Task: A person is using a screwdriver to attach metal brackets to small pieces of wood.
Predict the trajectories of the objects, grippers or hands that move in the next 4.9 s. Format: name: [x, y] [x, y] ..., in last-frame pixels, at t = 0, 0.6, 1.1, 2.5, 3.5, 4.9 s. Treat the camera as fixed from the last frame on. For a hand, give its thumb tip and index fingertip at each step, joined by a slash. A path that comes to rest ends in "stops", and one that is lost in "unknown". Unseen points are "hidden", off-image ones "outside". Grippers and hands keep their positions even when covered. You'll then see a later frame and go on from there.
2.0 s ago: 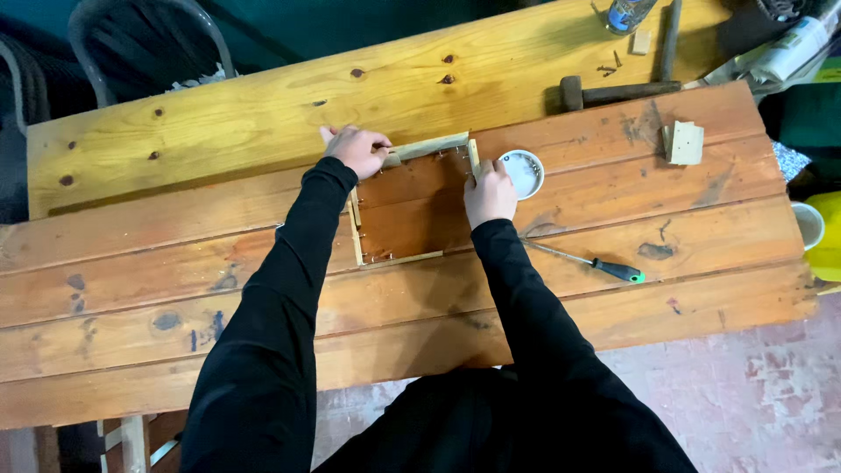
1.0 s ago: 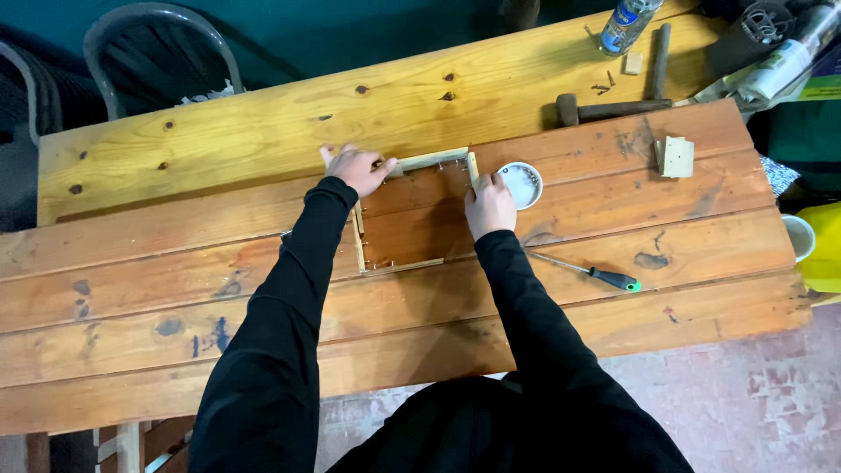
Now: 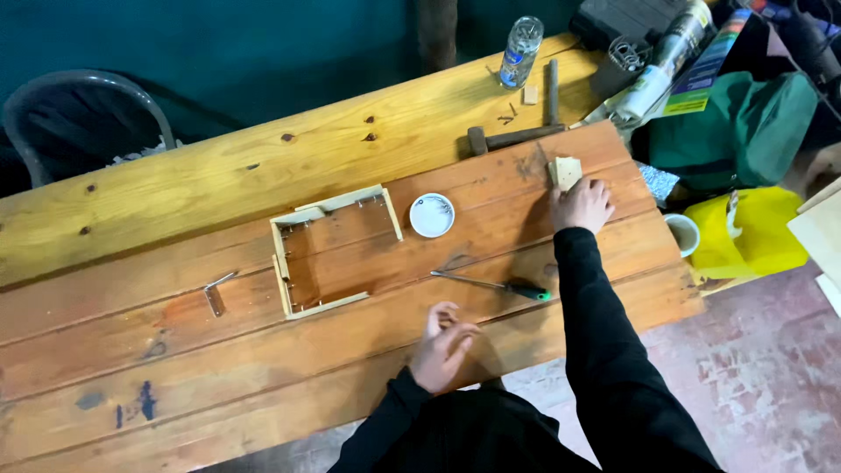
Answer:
small wooden block with holes: [568, 173] [425, 306] [416, 308] [416, 308] [426, 294] [427, 296]
metal L-bracket: [210, 288] [210, 288] [210, 288] [412, 322] [417, 297] [418, 296]
left hand: [468, 338]/[478, 334] [408, 324]/[407, 316] [356, 330]/[349, 333] [407, 337]/[407, 320] [420, 305]/[411, 294] [422, 309]/[413, 293]
right hand: [558, 191]/[580, 189] [440, 319]/[439, 297] [390, 286]/[397, 275] [428, 309]/[428, 305] [424, 308]/[431, 304] [434, 319]/[432, 308]

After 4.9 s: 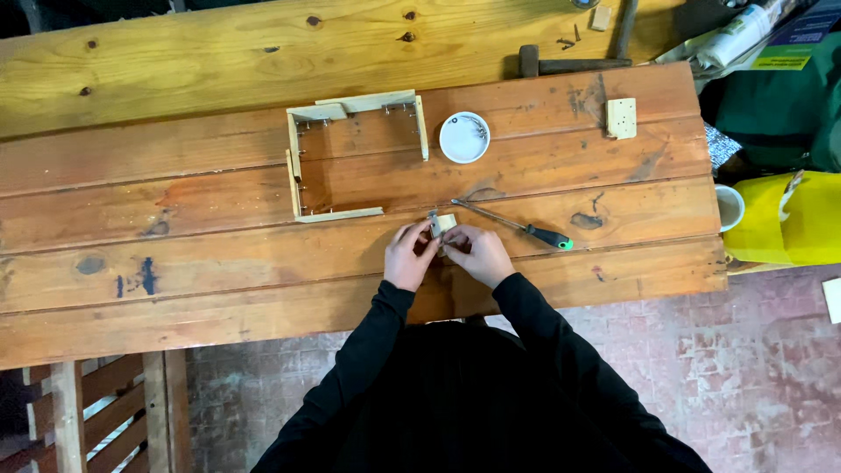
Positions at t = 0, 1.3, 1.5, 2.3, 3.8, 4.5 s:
screwdriver with black and green handle: [528, 229] [528, 229] [528, 229] [528, 229] [481, 229] [467, 232]
left hand: [435, 240]/[430, 221] [433, 238]/[433, 229] [434, 238]/[433, 230] [433, 250]/[439, 236] stops
right hand: [446, 251]/[446, 241] [453, 240]/[449, 234] [447, 246]/[442, 245] [441, 241]/[446, 243] [481, 224]/[496, 200] [463, 224]/[479, 210]

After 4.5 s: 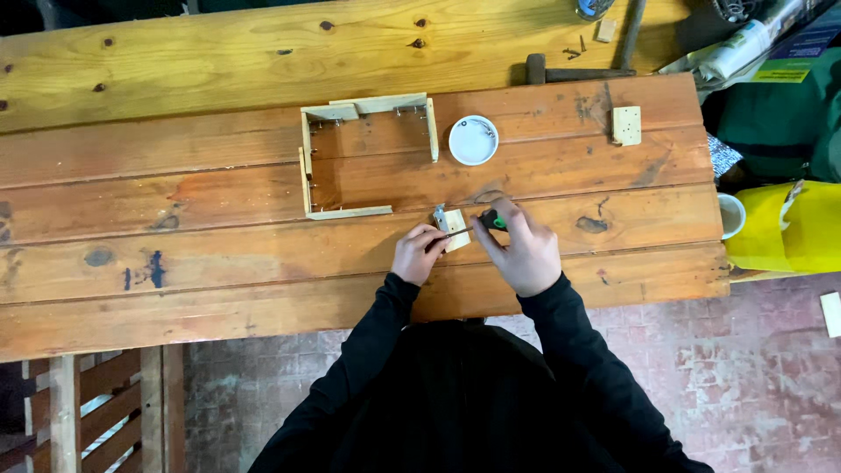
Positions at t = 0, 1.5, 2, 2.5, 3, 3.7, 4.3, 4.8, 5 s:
screwdriver with black and green handle: [485, 222] [458, 232] [459, 226] [466, 234] [473, 230] [470, 227] [452, 227] [453, 233] [451, 234]
right hand: [475, 220]/[492, 206] [468, 235]/[472, 237] [452, 230]/[470, 220] [483, 228]/[482, 236] [481, 234]/[487, 235] [491, 238]/[478, 238] [482, 234]/[472, 244] [475, 226]/[476, 237] [470, 225]/[482, 240]

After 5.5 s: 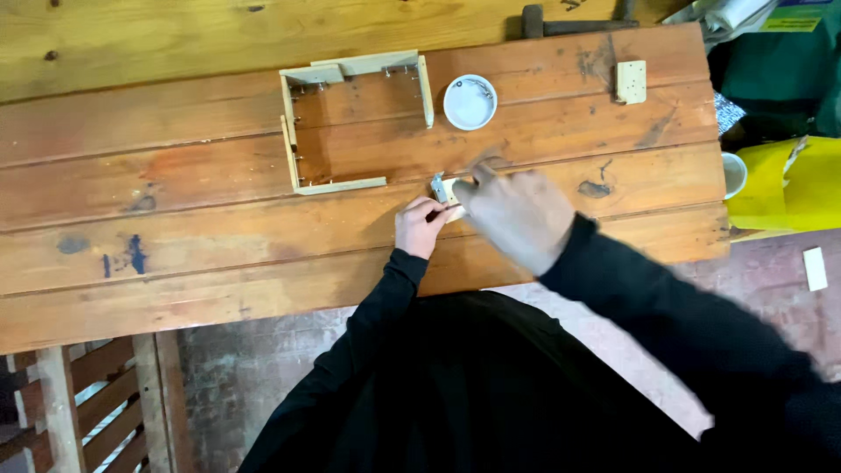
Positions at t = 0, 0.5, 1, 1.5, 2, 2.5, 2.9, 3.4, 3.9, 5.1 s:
screwdriver with black and green handle: [457, 205] [429, 185] [406, 169] hidden hidden hidden hidden [404, 200] hidden hidden
right hand: [475, 207]/[476, 203] [475, 197]/[475, 207] [467, 209]/[482, 220] [462, 191]/[481, 204] [500, 152]/[509, 160] [489, 189]/[486, 202] [464, 201]/[469, 222] [483, 175]/[485, 195] [465, 191]/[479, 214] [473, 208]/[471, 226]

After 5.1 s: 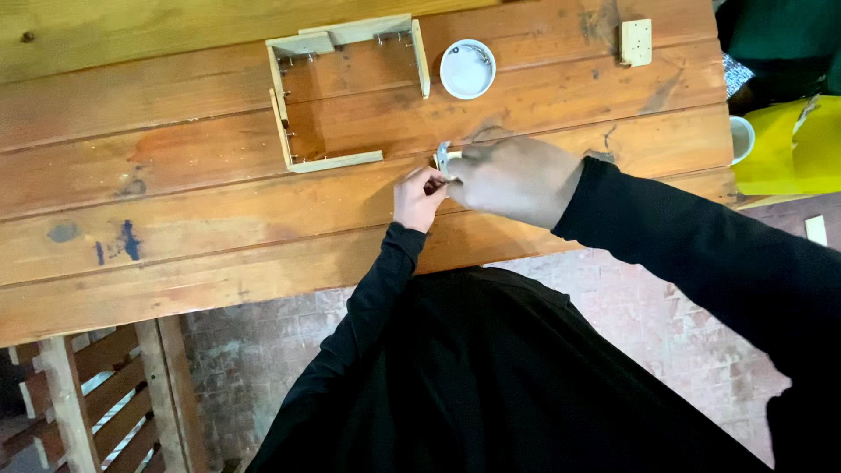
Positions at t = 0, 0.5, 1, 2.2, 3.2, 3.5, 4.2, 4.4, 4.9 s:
small wooden block with holes: [451, 160] [443, 164] [457, 170] stops
screwdriver with black and green handle: hidden hidden [524, 130] [603, 52] [603, 52] [603, 52] [603, 52] [608, 111] outside
left hand: [446, 186]/[445, 182] [446, 190]/[440, 187] [453, 184]/[444, 184] [463, 197]/[448, 139] [460, 194]/[449, 139] [437, 177]/[433, 158] [448, 165]/[446, 158] stops
right hand: [473, 173]/[472, 192] [470, 154]/[478, 183] [491, 174]/[515, 163] [486, 61]/[486, 65] [449, 161]/[446, 156] [445, 157]/[451, 152] [491, 151]/[501, 147] [547, 187]/[565, 153] [541, 131]/[564, 105]

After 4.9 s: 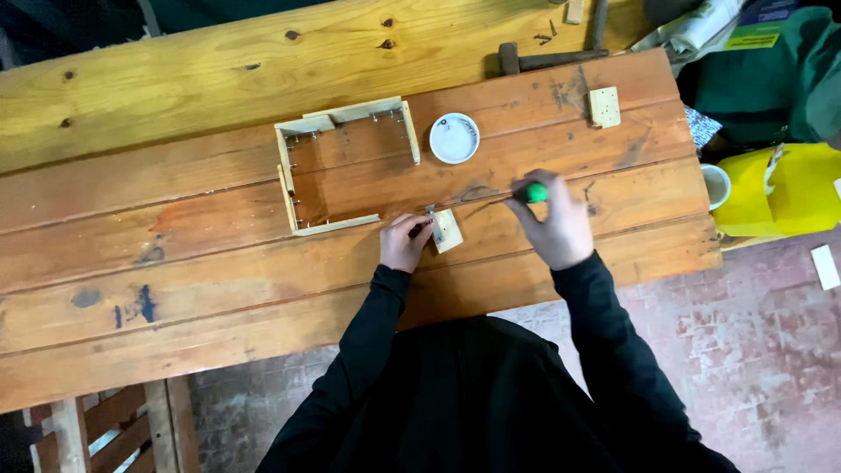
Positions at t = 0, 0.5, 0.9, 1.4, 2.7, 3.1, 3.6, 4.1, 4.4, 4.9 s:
screwdriver with black and green handle: [518, 194] [426, 200] [420, 190] [358, 204] hidden hidden hidden hidden hidden [371, 331]
right hand: [508, 201]/[524, 180] [468, 204]/[488, 185] [467, 201]/[491, 181] [444, 202]/[443, 178] [416, 211]/[452, 195] [446, 220]/[445, 225] [448, 203]/[452, 225] [445, 198]/[451, 214] [445, 199]/[449, 210] [455, 202]/[462, 217]

